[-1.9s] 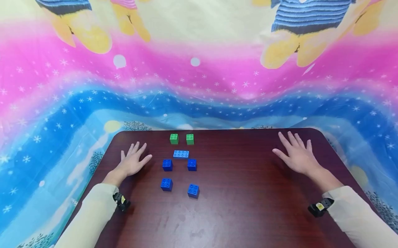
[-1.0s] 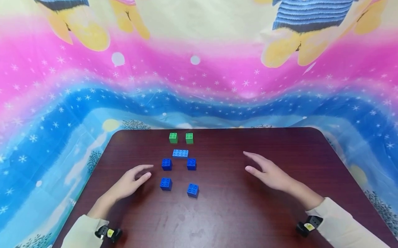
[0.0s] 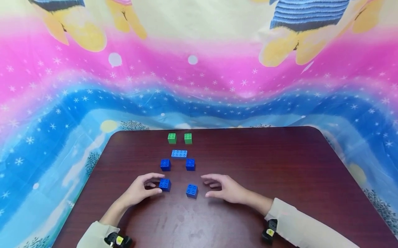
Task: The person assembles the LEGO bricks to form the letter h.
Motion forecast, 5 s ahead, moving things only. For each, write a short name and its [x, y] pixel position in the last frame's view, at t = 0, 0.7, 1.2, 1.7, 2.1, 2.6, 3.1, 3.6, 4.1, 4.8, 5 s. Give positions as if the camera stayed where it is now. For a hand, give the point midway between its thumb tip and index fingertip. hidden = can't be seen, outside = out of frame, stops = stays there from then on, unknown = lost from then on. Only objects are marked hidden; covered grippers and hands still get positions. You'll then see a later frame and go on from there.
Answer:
dark blue square brick: [165, 185] [165, 184] [165, 185] [165, 184] [168, 182] [179, 181] [188, 184] [190, 185] [190, 183] stops
left hand: [165, 183] [167, 185] [167, 185] [167, 185] [170, 182] [181, 181] [191, 185] [192, 185] [192, 184] [196, 183] [196, 183]
right hand: [205, 187] [189, 192] [194, 191] [195, 190] stops

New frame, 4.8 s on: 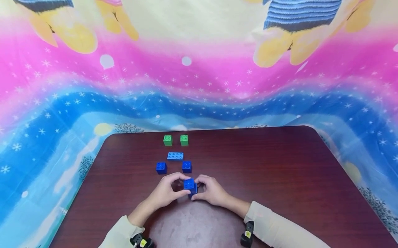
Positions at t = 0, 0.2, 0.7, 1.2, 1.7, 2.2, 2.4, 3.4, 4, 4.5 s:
dark blue square brick: [189, 185] [189, 185] [187, 185] [186, 184] [190, 184] [191, 185] [191, 184] [191, 184] [191, 184] [198, 183]
right hand: [193, 194] [193, 194] [193, 193] [192, 192] [193, 193] [193, 193] [193, 194] [194, 194] [194, 194] [202, 193]

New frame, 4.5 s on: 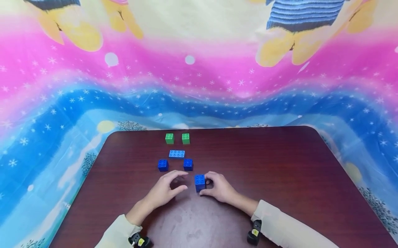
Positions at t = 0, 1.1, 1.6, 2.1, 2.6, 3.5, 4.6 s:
dark blue square brick: [200, 180] [216, 179] stops
dark blue square brick: [200, 188] [216, 187] stops
left hand: [189, 181] [160, 163] [163, 164] stops
right hand: [203, 191] [219, 189] [219, 189] [223, 182] [212, 176] [185, 172] [188, 165]

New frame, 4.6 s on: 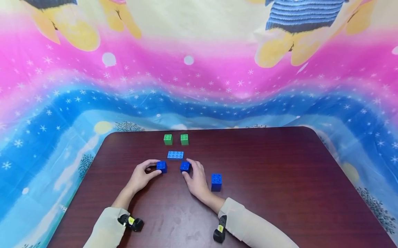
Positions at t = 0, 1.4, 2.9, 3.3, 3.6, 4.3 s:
dark blue square brick: [162, 167] [160, 165] [175, 172] stops
dark blue square brick: [185, 167] [179, 176] stops
left hand: [162, 167] [160, 166] [176, 172] stops
right hand: [187, 166] [181, 176] stops

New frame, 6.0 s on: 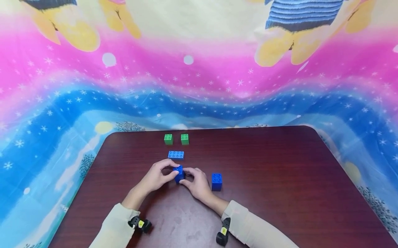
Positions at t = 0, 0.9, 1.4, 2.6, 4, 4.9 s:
dark blue square brick: [178, 170] [178, 170] [178, 170] [179, 171] [181, 176] [188, 178]
dark blue square brick: [180, 178] [179, 178] [179, 178] [179, 180] [184, 184] [190, 185]
left hand: [180, 171] [181, 170] [180, 171] [179, 170] [184, 179] [191, 183]
right hand: [182, 176] [181, 176] [181, 176] [186, 182] [230, 186] [218, 182]

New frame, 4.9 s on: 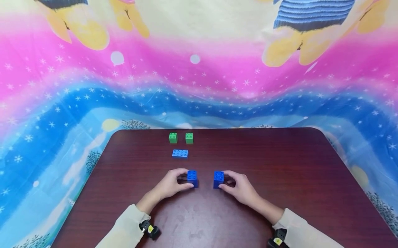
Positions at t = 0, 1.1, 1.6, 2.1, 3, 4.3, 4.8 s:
dark blue square brick: [219, 177] [230, 175] [232, 172] stops
dark blue square brick: [218, 185] [229, 183] [231, 180] stops
dark blue square brick: [192, 176] [209, 175] [214, 171] [217, 170] stops
dark blue square brick: [194, 184] [211, 183] [216, 180] stops
left hand: [195, 182] [211, 182] [215, 179] [218, 177] [220, 175] [181, 151] [179, 153]
right hand: [221, 181] [232, 179] [233, 176] stops

